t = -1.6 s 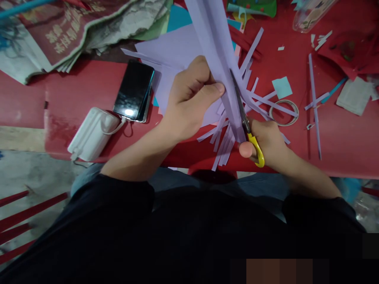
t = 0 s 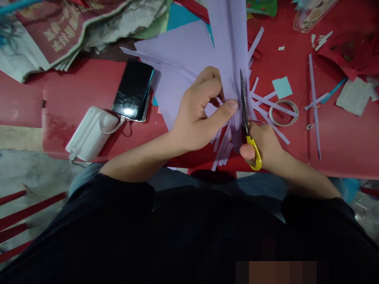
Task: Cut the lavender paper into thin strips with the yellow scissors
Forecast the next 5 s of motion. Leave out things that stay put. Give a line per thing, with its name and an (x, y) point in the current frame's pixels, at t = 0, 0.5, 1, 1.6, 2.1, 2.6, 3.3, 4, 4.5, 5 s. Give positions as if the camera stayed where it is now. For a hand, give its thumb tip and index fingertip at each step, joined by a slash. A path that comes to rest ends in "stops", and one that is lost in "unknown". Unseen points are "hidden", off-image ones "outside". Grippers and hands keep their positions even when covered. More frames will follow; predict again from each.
long folded lavender paper piece: (233, 62) (236, 63) (224, 64) (235, 63) (237, 64) (227, 70) (232, 84) (230, 82) (229, 88) (237, 103)
left hand: (235, 100)/(227, 112) (240, 110)/(224, 112) (224, 86)/(213, 103) (236, 133)/(225, 116) (234, 137)/(222, 118) (225, 90)/(217, 104) (240, 116)/(224, 114) (237, 117)/(229, 114) (221, 95)/(215, 100) (240, 116)/(223, 115)
right hand: (236, 153)/(235, 136) (232, 150)/(236, 136) (233, 163)/(237, 141) (232, 163)/(228, 128) (239, 157)/(235, 137) (234, 149)/(236, 139) unknown

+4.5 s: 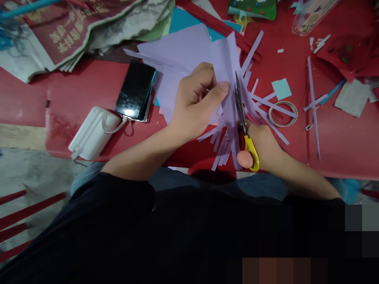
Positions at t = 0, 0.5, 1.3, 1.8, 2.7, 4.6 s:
yellow-handled scissors: (245, 130) (249, 130) (248, 126) (252, 125) (253, 113) (241, 133)
long folded lavender paper piece: (229, 88) (237, 103) (235, 102) (238, 112) (233, 104) (207, 44)
left hand: (222, 95)/(215, 100) (240, 115)/(223, 115) (238, 109)/(218, 113) (249, 116)/(233, 125) (236, 87)/(220, 101) (222, 71)/(211, 82)
right hand: (229, 158)/(235, 137) (235, 159)/(233, 132) (239, 153)/(243, 138) (247, 155)/(246, 134) (232, 124)/(239, 124) (236, 164)/(227, 141)

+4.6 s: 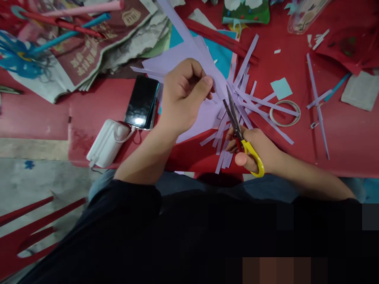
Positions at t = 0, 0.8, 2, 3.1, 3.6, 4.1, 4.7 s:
long folded lavender paper piece: (200, 57) (223, 90) (226, 96) (227, 90) (224, 95) (217, 71) (213, 67)
left hand: (216, 79)/(207, 89) (231, 90)/(218, 101) (225, 92)/(213, 99) (234, 108)/(219, 112) (228, 93)/(213, 105) (228, 99)/(216, 106) (226, 100)/(216, 107)
right hand: (234, 167)/(228, 144) (235, 149)/(233, 143) (234, 143)/(235, 143) (234, 151)/(228, 137) unknown

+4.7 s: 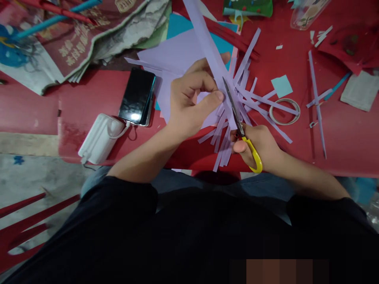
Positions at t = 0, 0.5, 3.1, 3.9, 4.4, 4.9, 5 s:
long folded lavender paper piece: (213, 60) (212, 59) (203, 59) (205, 58) (206, 57) (212, 60) (212, 60)
left hand: (226, 96)/(215, 103) (214, 94)/(209, 98) (218, 110)/(215, 104) (202, 100)/(203, 88) (217, 88)/(208, 95) (227, 97)/(215, 108) (228, 95)/(214, 107)

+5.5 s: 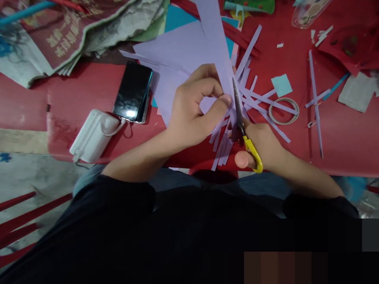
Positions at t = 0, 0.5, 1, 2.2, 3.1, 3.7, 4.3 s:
left hand: (231, 102)/(221, 108) (234, 107)/(228, 109) (233, 108)/(228, 109) (236, 110)/(224, 110) (226, 91)/(218, 101) (222, 94)/(215, 100) (273, 112)/(253, 106)
right hand: (235, 163)/(229, 132) (229, 157)/(235, 135) (238, 151)/(241, 138) (237, 144)/(242, 138) (234, 155)/(252, 142) (227, 165)/(233, 138) (230, 168)/(232, 131)

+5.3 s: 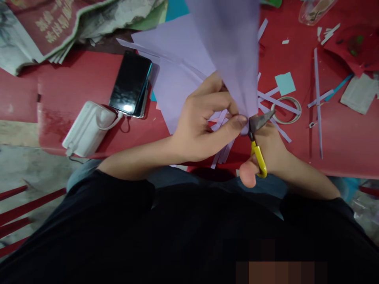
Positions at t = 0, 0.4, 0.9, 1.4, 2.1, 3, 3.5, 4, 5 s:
yellow-handled scissors: (253, 138) (252, 137) (253, 136) (253, 136) (253, 135) hidden hidden (252, 130) (248, 135)
long folded lavender paper piece: (234, 52) (252, 54) (251, 55) (253, 59) (248, 60) (234, 59) (234, 58) (234, 57) (227, 52)
left hand: (251, 129)/(237, 126) (251, 127)/(237, 128) (252, 129)/(238, 127) (248, 126)/(237, 127) (251, 128)/(234, 125) (238, 98)/(231, 114) (238, 97)/(231, 111) (236, 102)/(231, 107) (226, 78)/(222, 100)
right hand: (227, 174)/(226, 124) (238, 174)/(234, 134) (238, 170)/(236, 138) (240, 170)/(237, 133) (239, 157)/(237, 132) unknown

